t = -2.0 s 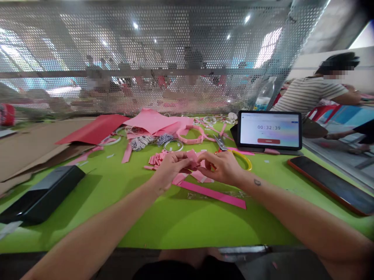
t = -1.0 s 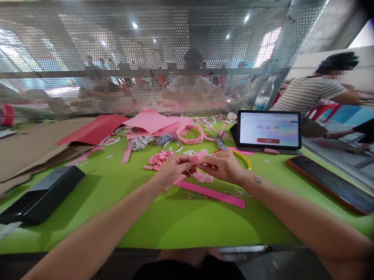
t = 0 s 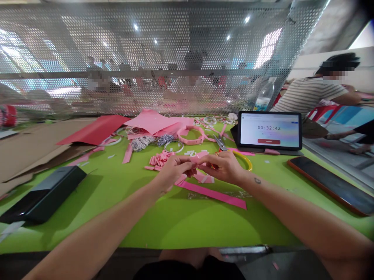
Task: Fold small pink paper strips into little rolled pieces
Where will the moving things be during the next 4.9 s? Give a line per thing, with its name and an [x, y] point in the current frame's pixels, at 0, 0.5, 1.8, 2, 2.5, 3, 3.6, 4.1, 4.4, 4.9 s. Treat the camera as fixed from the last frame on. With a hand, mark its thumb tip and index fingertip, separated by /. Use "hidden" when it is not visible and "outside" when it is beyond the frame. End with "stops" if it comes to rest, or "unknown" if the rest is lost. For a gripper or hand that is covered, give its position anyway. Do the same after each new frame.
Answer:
left hand: [198, 164]/[200, 169] [195, 166]/[201, 173] [202, 168]/[205, 173] [201, 170]/[205, 175] [200, 168]/[205, 175] [199, 163]/[203, 166] [199, 165]/[203, 162] [201, 165]/[202, 160] [201, 166]/[202, 161] [201, 167]/[203, 165]
right hand: [203, 168]/[199, 164] [199, 168]/[202, 165] [203, 166]/[199, 165] [201, 164]/[200, 166] [200, 165]/[200, 162] [201, 168]/[198, 160] [200, 169]/[200, 164] [198, 170]/[199, 168] [198, 172]/[197, 168] [198, 178]/[196, 174]

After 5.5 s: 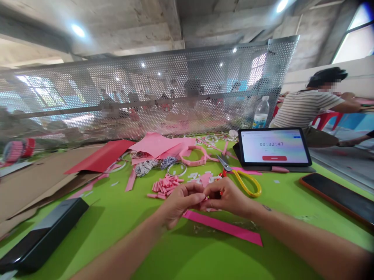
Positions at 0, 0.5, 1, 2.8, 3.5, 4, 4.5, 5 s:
small pink paper strip: [205, 198] [183, 175] hidden hidden hidden hidden hidden hidden
small pink paper strip: hidden [183, 206] [183, 206] [187, 200] [194, 192] [198, 190] [194, 196] [196, 202]
left hand: [206, 198]/[208, 193] [184, 180]/[184, 175] [163, 179]/[168, 175] [183, 199]/[182, 204] [200, 198]/[197, 199] [198, 189]/[198, 193] [194, 192]/[193, 200] [194, 198]/[196, 205]
right hand: [202, 213]/[203, 206] [205, 189]/[200, 185] [206, 184]/[204, 185] [197, 196]/[198, 190] [199, 184]/[202, 193] [201, 181]/[203, 187] [198, 191]/[205, 197] [199, 195]/[206, 205]

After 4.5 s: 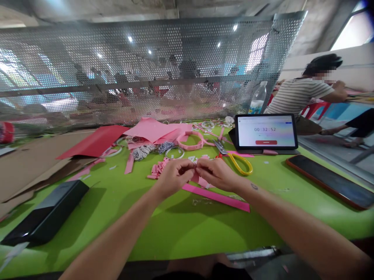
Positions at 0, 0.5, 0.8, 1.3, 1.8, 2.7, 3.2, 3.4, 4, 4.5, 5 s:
small pink paper strip: [195, 173] [198, 178] [197, 178] [197, 178] [190, 161] [194, 163] [194, 164] stops
left hand: [193, 171]/[193, 178] [194, 177]/[196, 182] [196, 177]/[196, 182] [195, 177]/[196, 181] [190, 161]/[190, 166] [196, 163]/[199, 168] [197, 166]/[202, 170] [196, 164]/[203, 170] [197, 167]/[202, 172] [198, 167]/[202, 167] [196, 167]/[203, 164]
right hand: [198, 170]/[204, 176] [199, 173]/[205, 182] [200, 172]/[206, 184] [200, 172]/[206, 183] [213, 161]/[220, 167] [203, 171]/[202, 162] [200, 167]/[199, 166] [200, 167]/[200, 165] [201, 171]/[198, 167] stops

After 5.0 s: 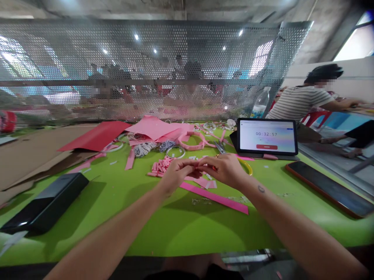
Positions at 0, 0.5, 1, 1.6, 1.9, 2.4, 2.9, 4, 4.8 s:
right hand: [201, 169]/[198, 165] [201, 168]/[200, 158] [200, 168]/[198, 163] [200, 167]/[201, 166] [200, 167]/[202, 162] [203, 169]/[199, 159] [200, 169]/[199, 165] stops

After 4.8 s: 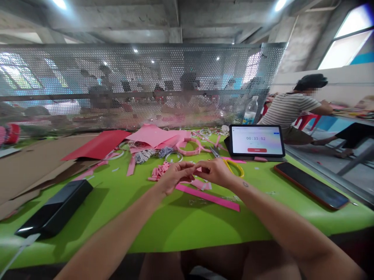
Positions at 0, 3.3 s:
left hand: [195, 171]/[197, 168] [173, 158]/[175, 154]

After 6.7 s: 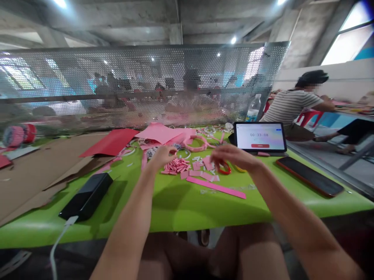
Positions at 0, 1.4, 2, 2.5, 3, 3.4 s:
right hand: [214, 156]/[210, 165] [209, 155]/[209, 158] [209, 172]/[216, 169] [210, 179]/[213, 174] [213, 173]/[209, 172] [210, 162]/[211, 165]

